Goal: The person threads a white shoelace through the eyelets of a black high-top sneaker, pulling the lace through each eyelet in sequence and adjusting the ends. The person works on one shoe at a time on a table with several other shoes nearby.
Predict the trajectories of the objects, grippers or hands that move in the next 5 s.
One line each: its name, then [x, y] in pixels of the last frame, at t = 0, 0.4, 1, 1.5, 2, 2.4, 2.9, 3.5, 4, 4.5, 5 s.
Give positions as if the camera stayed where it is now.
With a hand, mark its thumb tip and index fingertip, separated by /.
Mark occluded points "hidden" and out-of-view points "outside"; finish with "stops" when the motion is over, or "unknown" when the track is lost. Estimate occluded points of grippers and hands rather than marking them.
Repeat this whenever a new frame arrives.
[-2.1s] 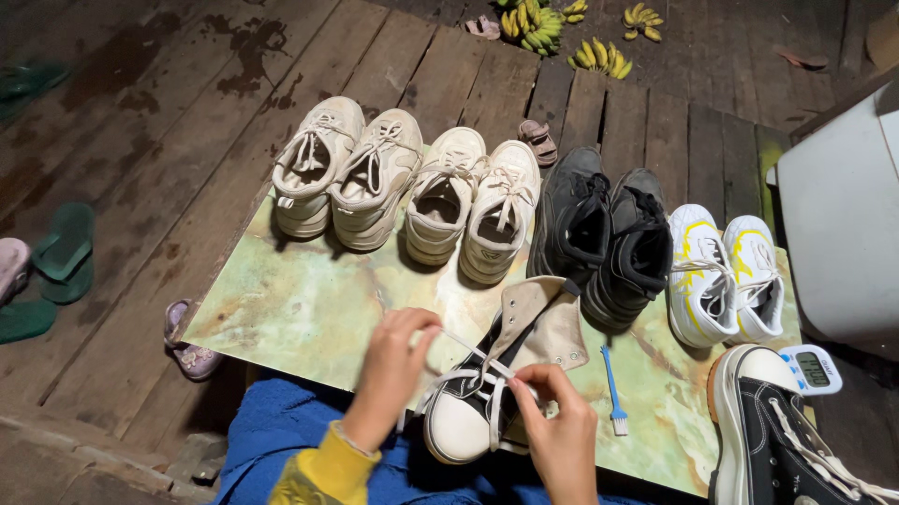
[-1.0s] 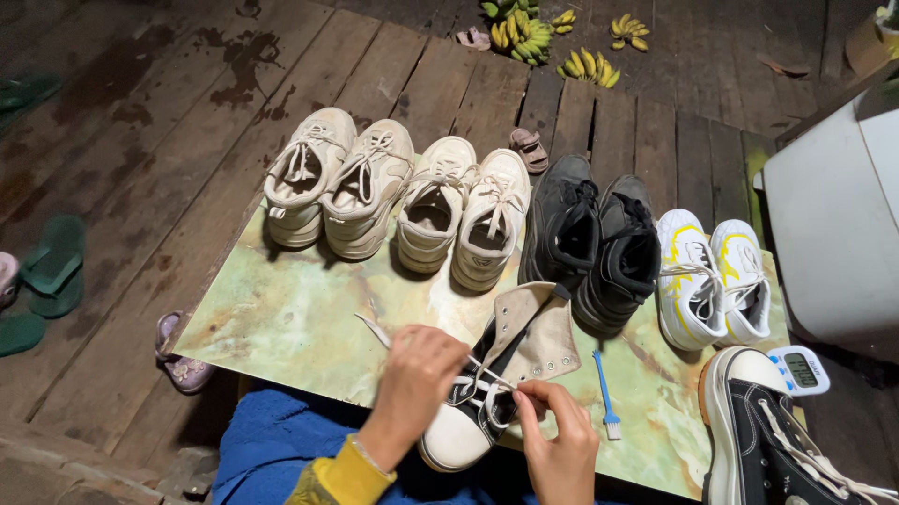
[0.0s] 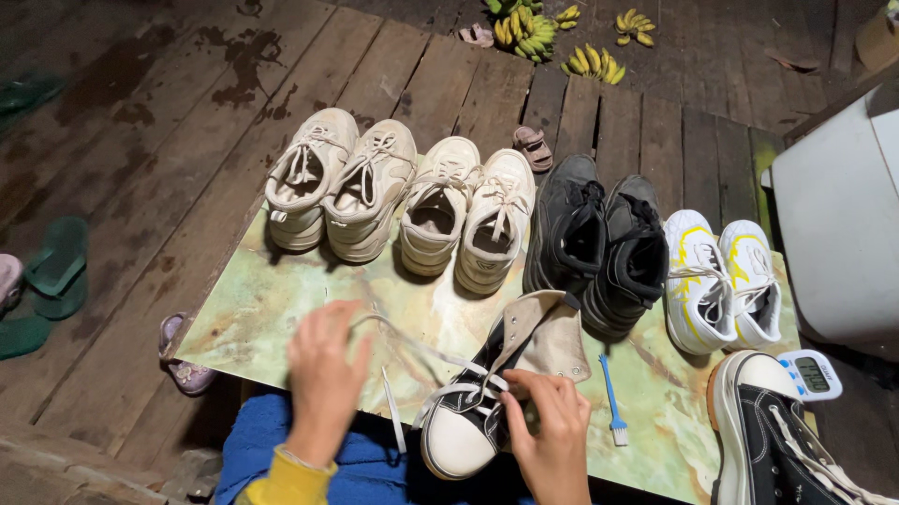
white shoelace: [458, 373] [484, 390] [461, 386] [461, 389] [456, 398] [450, 418] [470, 411] [478, 419] [478, 414] [479, 405] [469, 403]
left hand: [371, 337]/[357, 304] [480, 377]/[477, 368] [430, 373]/[434, 359] [419, 384]/[423, 366] [426, 403]/[429, 421] [442, 428]/[448, 441] [429, 438]/[433, 446] [401, 428]/[419, 425] [470, 445]/[472, 429] [452, 428]/[461, 428] [435, 396]/[444, 403]
right hand: [501, 397]/[508, 375] [507, 403]/[508, 382] [504, 398]/[506, 385] [456, 439]/[458, 418] [457, 430]/[468, 403] [455, 430]/[459, 411] [517, 410]/[533, 384] [553, 432]/[554, 411] [480, 449]/[485, 428] [478, 455]/[479, 446] [497, 434]/[517, 410]

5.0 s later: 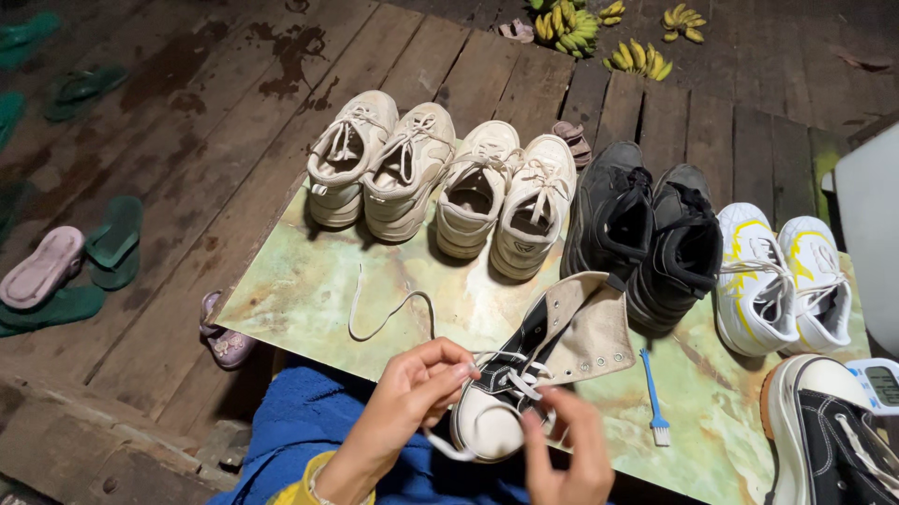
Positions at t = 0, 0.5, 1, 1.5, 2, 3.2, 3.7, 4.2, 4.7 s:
black high-top sneaker: [537, 365] [540, 366] [542, 366] [543, 367] [545, 368] [541, 372] [547, 374] [546, 373] [556, 382]
white shoelace: [499, 379] [517, 376] [523, 380] [528, 383] [530, 385] [527, 380] [531, 387] [532, 388] [544, 399]
left hand: [464, 369]/[473, 378] [514, 369]/[510, 374] [526, 362]/[514, 365] [537, 360]/[518, 364] [540, 364]/[524, 366] [506, 372]/[509, 368] [529, 416]/[529, 343] [516, 419]/[526, 350] [525, 420]/[530, 378]
right hand: [526, 414]/[547, 391] [542, 375]/[570, 356] [543, 377]/[569, 360] [544, 376]/[570, 359] [549, 375]/[567, 364] [558, 382]/[561, 374] [571, 398]/[558, 368] [657, 398]/[660, 380] [706, 406]/[714, 396]

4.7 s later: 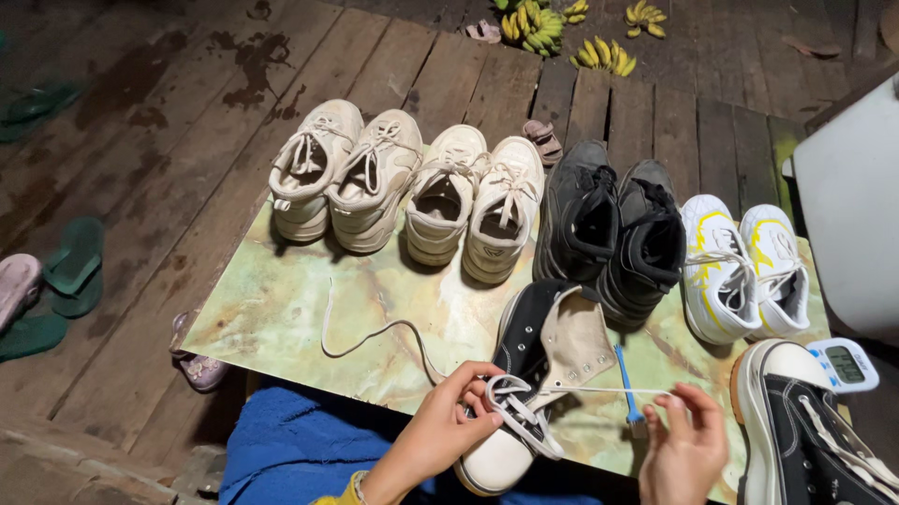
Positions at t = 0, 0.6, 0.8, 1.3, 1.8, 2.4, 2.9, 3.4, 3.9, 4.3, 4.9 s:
left hand: [499, 425]/[503, 382] [473, 402]/[491, 377] [487, 390]/[492, 378] [513, 390]/[508, 376] [505, 386]/[515, 369] [506, 385]/[508, 370] [505, 410]/[504, 378] [497, 398]/[501, 382] [511, 416]/[510, 373] stops
right hand: [675, 396]/[682, 385] [538, 392]/[541, 382] [543, 386]/[548, 380] [544, 390]/[551, 377] [539, 391]/[542, 379] [556, 377]/[561, 364] [650, 301]/[653, 300] [543, 401]/[547, 374] [555, 386]/[557, 368] [649, 354]/[654, 347] [555, 388]/[557, 371]

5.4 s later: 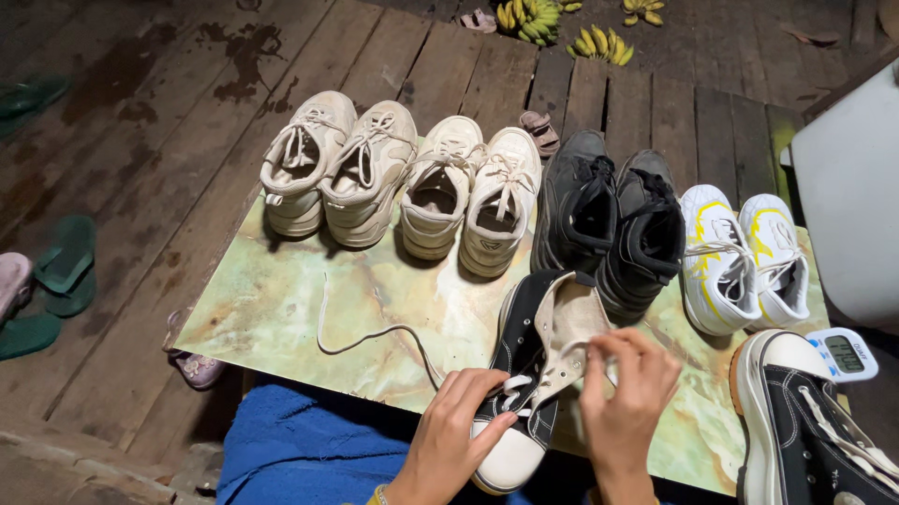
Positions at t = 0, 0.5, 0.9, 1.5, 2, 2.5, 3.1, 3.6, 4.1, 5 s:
white shoelace: [520, 389] [525, 387] [525, 388] [527, 385] [518, 385] [530, 376] [535, 380] [531, 374] [525, 376] [517, 373]
left hand: [510, 417]/[501, 378] [512, 414]/[501, 370] [513, 413]/[504, 375] [514, 415]/[505, 377] [506, 384]/[509, 368] [492, 364]/[496, 354] [507, 383]/[534, 355] [509, 372]/[523, 359] [505, 376]/[508, 373] [498, 360]/[507, 365]
right hand: [591, 351]/[599, 340] [553, 382]/[555, 361] [572, 360]/[575, 347] [588, 338]/[592, 332] [557, 395]/[573, 376] [557, 391]/[556, 379] [553, 381]/[557, 370] [538, 391]/[544, 371] [540, 387]/[548, 381] [530, 384]/[538, 377]

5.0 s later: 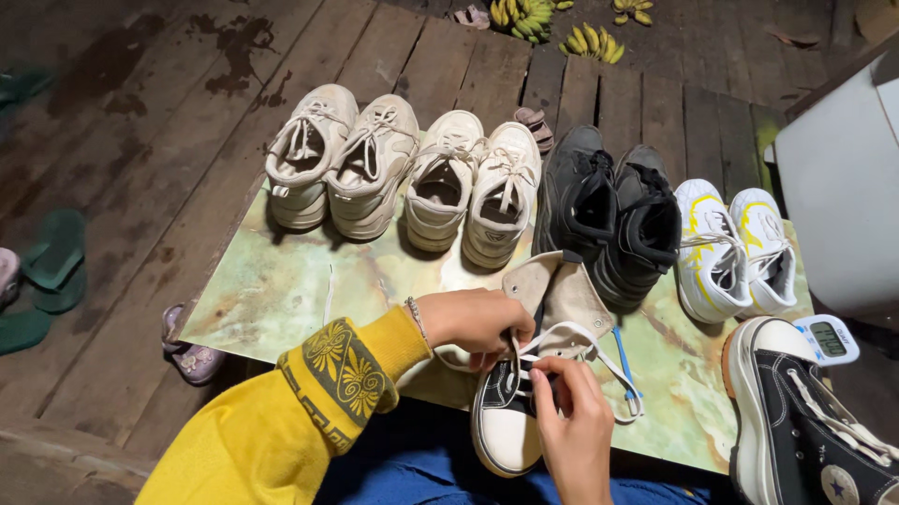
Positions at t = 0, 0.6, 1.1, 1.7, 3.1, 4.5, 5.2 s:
black high-top sneaker: [531, 363] [525, 366] [528, 358] [532, 350] [564, 369] [541, 360] [541, 360]
white shoelace: [521, 362] [524, 354] [512, 362] [522, 358] [575, 365] [547, 372] [510, 360]
left hand: [502, 349]/[511, 354] [517, 344]/[540, 332] [501, 377]/[500, 368] [511, 364]/[504, 359] [555, 384]/[580, 330] [544, 400]/[564, 354] [432, 334]/[437, 316]
right hand: [535, 372]/[542, 365] [520, 375]/[532, 381] [533, 378]/[529, 390] [531, 380]/[529, 380] [595, 364]/[605, 352] [586, 395]/[598, 392] [599, 399]/[609, 399]

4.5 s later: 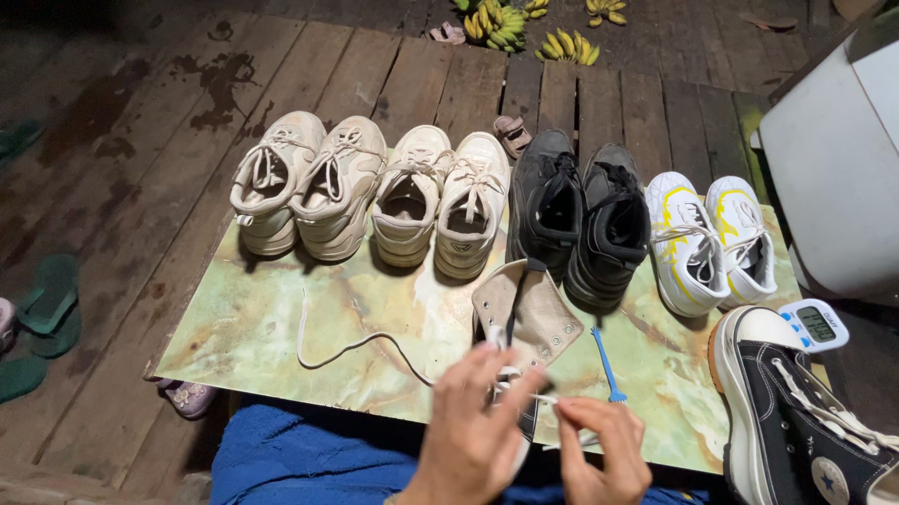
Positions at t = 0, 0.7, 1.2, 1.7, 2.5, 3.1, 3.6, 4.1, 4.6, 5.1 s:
white shoelace: [518, 387] [478, 377] [488, 369] [491, 390] [509, 373] [417, 358] [416, 356] [421, 379] [519, 382] [506, 379]
left hand: [510, 418]/[524, 368] [394, 356]/[399, 337] [515, 430]/[524, 404] [441, 396]/[448, 375] [510, 399]/[512, 381] [515, 368]/[513, 364] [514, 368]/[514, 365] [509, 374]/[517, 365] [508, 373]/[512, 354] [507, 397]/[505, 341]
right hand: [560, 409]/[570, 405] [575, 411]/[584, 412] [529, 428]/[538, 426] [558, 413]/[562, 405] [541, 398]/[554, 382] [538, 384]/[549, 364] [538, 383]/[546, 364] [530, 386]/[541, 365] [594, 396]/[598, 386] [536, 389]/[549, 374]

